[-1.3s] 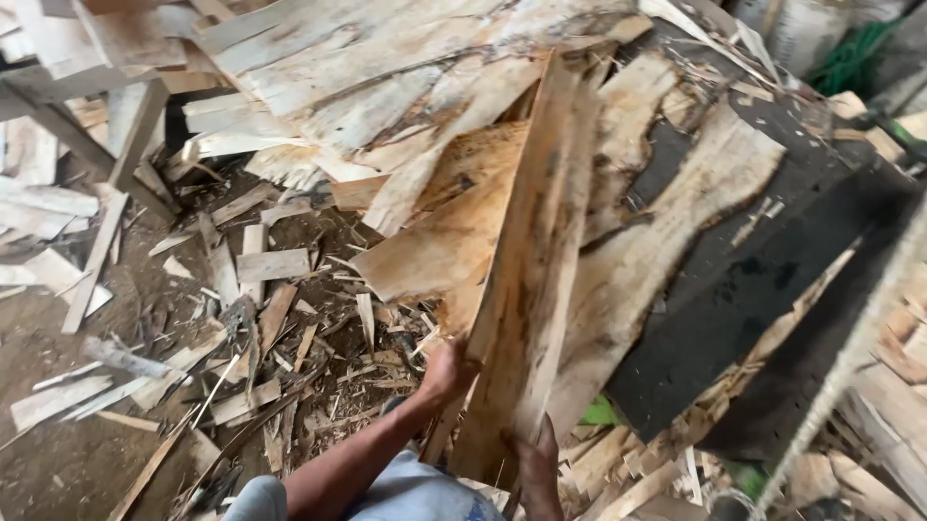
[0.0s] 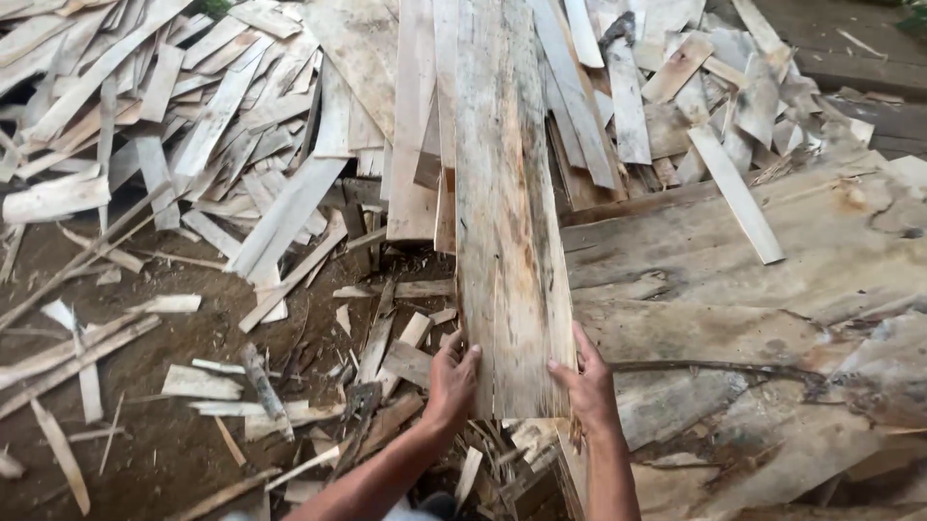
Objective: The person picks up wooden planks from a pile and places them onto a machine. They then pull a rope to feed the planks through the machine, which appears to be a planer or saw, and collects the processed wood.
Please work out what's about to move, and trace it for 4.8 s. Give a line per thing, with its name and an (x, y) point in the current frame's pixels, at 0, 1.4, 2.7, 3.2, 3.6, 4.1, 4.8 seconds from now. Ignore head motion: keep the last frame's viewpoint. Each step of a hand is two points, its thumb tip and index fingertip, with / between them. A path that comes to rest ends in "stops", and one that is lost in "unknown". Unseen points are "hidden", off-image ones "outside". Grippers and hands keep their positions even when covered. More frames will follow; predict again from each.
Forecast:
bundle of long veneer strips: (507, 195) (512, 103) hidden hidden hidden hidden hidden
left hand: (477, 348)/(470, 327) (486, 267)/(482, 231) outside (598, 515)/(609, 482) outside outside outside
right hand: (549, 360)/(573, 321) (544, 235)/(570, 223) outside outside outside outside outside

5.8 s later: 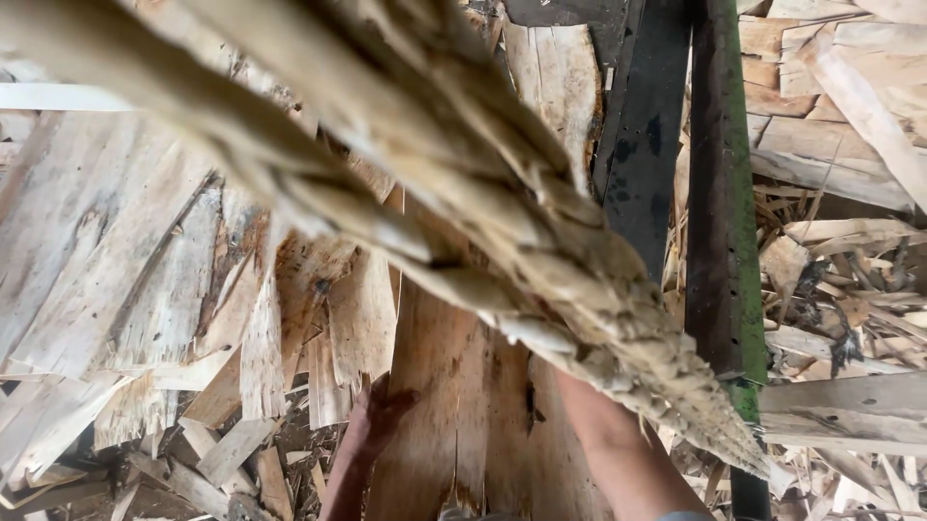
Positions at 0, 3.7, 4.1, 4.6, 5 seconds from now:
narrow veneer sheet with notched end: (442, 355) (582, 284) (598, 243) (615, 208) (622, 200)
green cutter lever with steel blade and black handle: (724, 210) (724, 210) (761, 194) (741, 193) (756, 194)
braided tan rope: (435, 188) (435, 188) (396, 330) (408, 356) (419, 301)
left hand: (360, 386)/(394, 372) (485, 394)/(482, 376) (535, 348)/(530, 331) (555, 298)/(552, 283) (554, 291)/(552, 284)
right hand: (530, 308)/(531, 300) (709, 517)/(742, 514) (712, 456)/(733, 426) (695, 441)/(730, 405) (715, 446)/(746, 403)

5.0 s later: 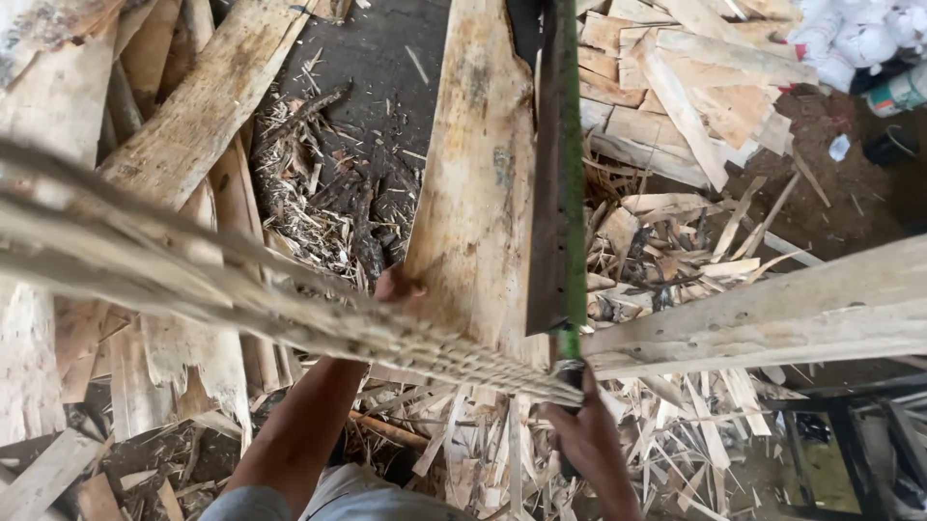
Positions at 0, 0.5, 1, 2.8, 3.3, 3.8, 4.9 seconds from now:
narrow veneer sheet with notched end: (475, 188) (462, 189) (462, 199) (433, 161) stops
wide tapered veneer sheet with bark edge: hidden hidden hidden (573, 365) (677, 305) (614, 329) (256, 186)
green cutter lever with steel blade and black handle: (558, 174) (534, 188) (551, 189) (565, 172) stops
braided tan rope: (261, 297) (221, 344) (267, 291) (212, 181) stops
left hand: (420, 279)/(417, 272) (416, 288)/(403, 277) (411, 284)/(403, 275) (443, 313)/(440, 289) (674, 298)/(651, 279) (642, 294)/(642, 295) (145, 214)/(127, 168)
right hand: (546, 402)/(572, 361) (501, 404)/(521, 377) (545, 394)/(552, 368) (547, 452)/(550, 452) unknown

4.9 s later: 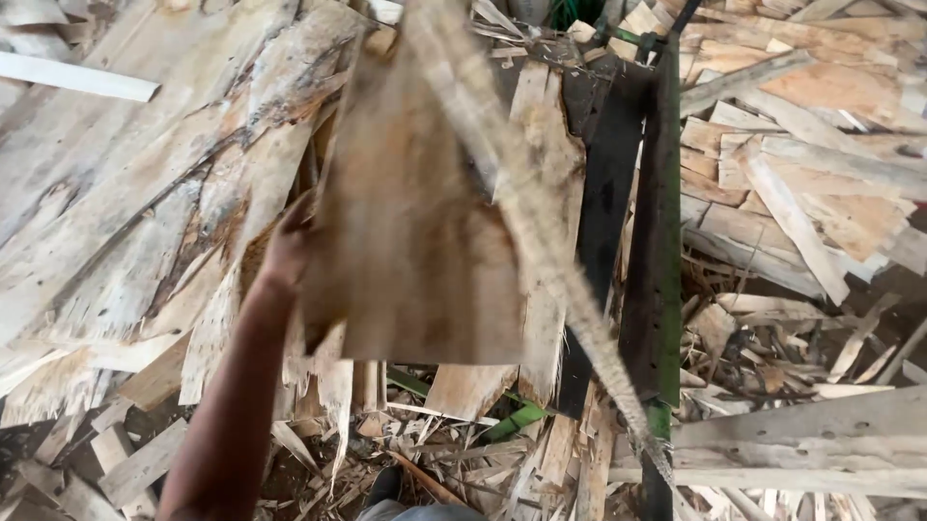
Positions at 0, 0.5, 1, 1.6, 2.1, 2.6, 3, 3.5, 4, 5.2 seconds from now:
narrow veneer sheet with notched end: (543, 203) (543, 203) (544, 223) (552, 241) (560, 262) (565, 271) (565, 272) (569, 280) (571, 272) (571, 265)
wide tapered veneer sheet with bark edge: (413, 217) (366, 230) stops
green cutter lever with steel blade and black handle: (655, 239) (655, 239) (655, 239) (655, 239) (655, 239) (655, 239) (655, 239) (655, 239) (679, 226) (664, 225)
braided tan rope: (521, 203) (521, 203) (521, 203) (521, 203) (521, 203) (521, 203) (521, 203) (521, 203) (516, 131) (505, 243)
left hand: (319, 230)/(315, 194) (444, 406)/(426, 420) (466, 398)/(467, 398) (511, 465)/(501, 450) (486, 392)/(472, 394) (476, 382)/(479, 373) (480, 414)/(481, 407) (488, 420)/(492, 403) (490, 446)/(491, 425) (508, 392)/(508, 378)

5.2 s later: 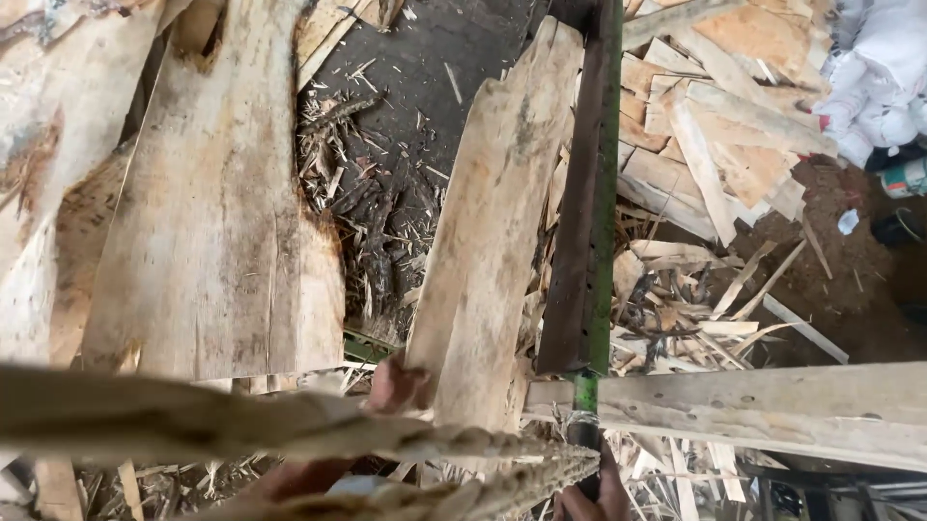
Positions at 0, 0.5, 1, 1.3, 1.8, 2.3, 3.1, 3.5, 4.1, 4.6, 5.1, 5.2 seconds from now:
narrow veneer sheet with notched end: (490, 232) (487, 226) (490, 207) (507, 179) (496, 192) (495, 193) (480, 210) (479, 196) (501, 206) (484, 220) (491, 195) (494, 192)
green cutter lever with steel blade and black handle: (587, 203) (578, 201) (573, 198) (574, 200) (561, 211) (570, 213) (594, 226) (597, 222) (601, 226) (601, 230) (596, 217) (595, 221)
braided tan rope: (290, 434) (480, 497) (293, 459) (280, 436) (481, 483) (472, 480) (265, 445) (235, 327) (232, 351) (253, 341) (265, 357) (265, 353)
left hand: (423, 372)/(423, 357) (427, 365)/(425, 345) (432, 323)/(432, 307) (446, 294)/(450, 279) (442, 296)/(443, 282) (429, 293)/(438, 281) (484, 397)/(459, 339) (461, 365)/(453, 327) (408, 340)/(410, 309) (411, 370)/(403, 324) (424, 320)/(423, 287) (424, 312)/(426, 283)
right hand: (564, 475)/(581, 427) (553, 470)/(576, 424) (548, 457)/(568, 420) (525, 449)/(561, 420) (524, 446)/(548, 418) (527, 452)/(549, 421) (538, 452)/(555, 439) (529, 457)/(549, 435) (532, 457)/(552, 437) (542, 455)/(555, 438) (550, 448)/(565, 424) (550, 445)/(564, 423)

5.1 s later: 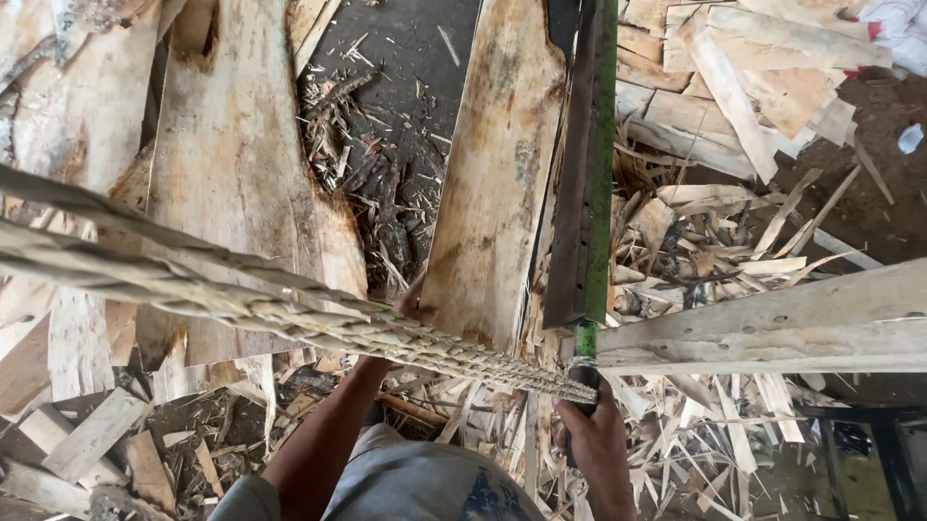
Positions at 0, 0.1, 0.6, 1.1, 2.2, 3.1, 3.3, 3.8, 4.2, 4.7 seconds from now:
narrow veneer sheet with notched end: (495, 159) (499, 156) (504, 166) (511, 157) (506, 150) (482, 183) (479, 183) (473, 189) (486, 180) (499, 201)
braided tan rope: (268, 304) (269, 300) (275, 297) (267, 294) (297, 380) (289, 335) stops
left hand: (437, 286)/(436, 257) (437, 279)/(439, 253) (429, 272)/(439, 251) (448, 283)/(444, 245) (453, 262)/(449, 224) (415, 330)/(420, 300) (457, 316)/(460, 284) (488, 312)/(490, 277) (443, 256)/(418, 220) (457, 227)/(461, 218)
right hand: (558, 398)/(575, 377) (559, 395)/(574, 376) (560, 398)/(579, 375) (551, 400)/(575, 379) (546, 398)/(557, 388) (547, 348)/(519, 322) (506, 318)/(504, 318) (528, 377)/(527, 381) unknown

